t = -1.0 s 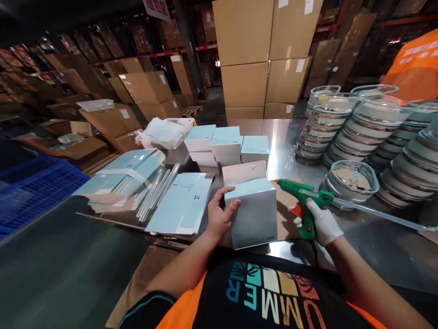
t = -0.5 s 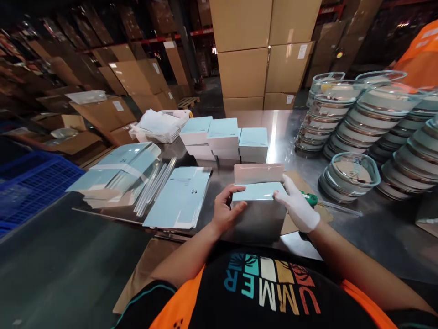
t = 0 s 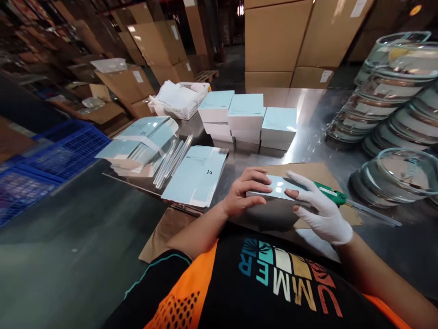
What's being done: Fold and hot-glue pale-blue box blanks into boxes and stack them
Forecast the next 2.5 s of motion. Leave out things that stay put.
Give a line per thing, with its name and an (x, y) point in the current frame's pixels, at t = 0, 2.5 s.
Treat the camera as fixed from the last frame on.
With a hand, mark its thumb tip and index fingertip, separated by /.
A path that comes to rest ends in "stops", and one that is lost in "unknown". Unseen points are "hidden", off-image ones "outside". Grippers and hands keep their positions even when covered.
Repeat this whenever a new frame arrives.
pale-blue carton box: (272, 199) (288, 109)
left hand: (266, 204)/(271, 194) (244, 138)/(238, 110)
right hand: (292, 204)/(286, 193) (281, 138)/(292, 132)

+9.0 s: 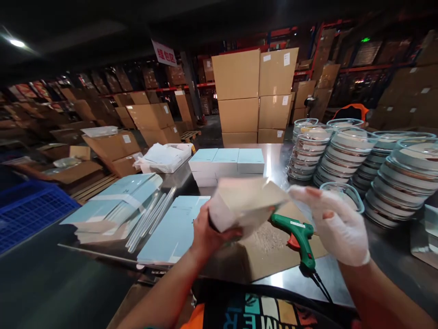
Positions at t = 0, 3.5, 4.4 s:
pale-blue carton box: (245, 206) (262, 233) (266, 242)
left hand: (241, 227)/(217, 198) (246, 215)/(243, 202) (260, 225)/(263, 218)
right hand: (302, 212)/(290, 193) (299, 208)/(291, 206) (288, 227)/(280, 218)

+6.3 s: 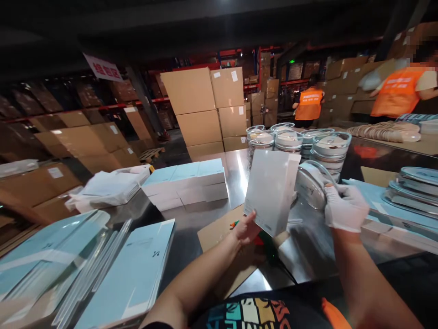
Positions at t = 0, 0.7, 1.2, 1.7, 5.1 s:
pale-blue carton box: (271, 192) (228, 227) (228, 232) (209, 241) (210, 239)
round glass dish with lid: (315, 185) (259, 204) (233, 223) (217, 234) hidden
left hand: (255, 212)/(262, 210) (219, 258)/(207, 234) (226, 270)/(214, 247) (215, 255)/(212, 237) (211, 247)/(209, 232)
right hand: (327, 185)/(331, 190) (285, 195)/(288, 194) (234, 220)/(226, 204) (248, 251)/(235, 225) (233, 224)/(230, 212)

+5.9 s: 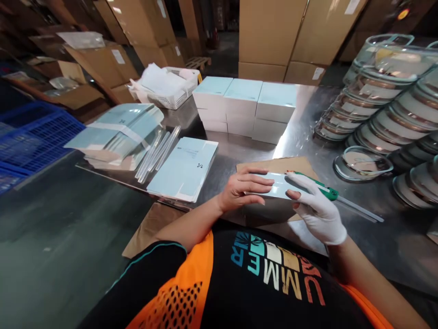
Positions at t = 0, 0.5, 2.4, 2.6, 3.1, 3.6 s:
pale-blue carton box: (272, 196) (271, 151) (213, 36) stops
pale-blue carton box: (185, 168) (185, 168) hidden (190, 162) (210, 143) (283, 196)
left hand: (266, 206)/(269, 190) (244, 172)/(233, 153) unknown
right hand: (290, 204)/(289, 188) (271, 215)/(271, 190) (262, 208)/(257, 193) (262, 208)/(258, 193) (269, 188)/(265, 170) (324, 231)/(295, 163)

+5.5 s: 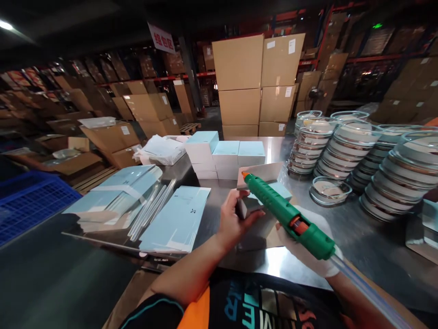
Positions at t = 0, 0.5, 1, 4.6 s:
pale-blue carton box: (261, 208) (257, 217) (266, 222) (260, 211)
green hot glue gun: hidden (307, 205) (296, 231) (296, 231)
round glass dish with lid: (331, 190) (331, 190) (331, 190) (260, 203)
left hand: (264, 211)/(248, 195) (245, 201)/(236, 189) (253, 205)/(247, 194) (252, 232)/(237, 200)

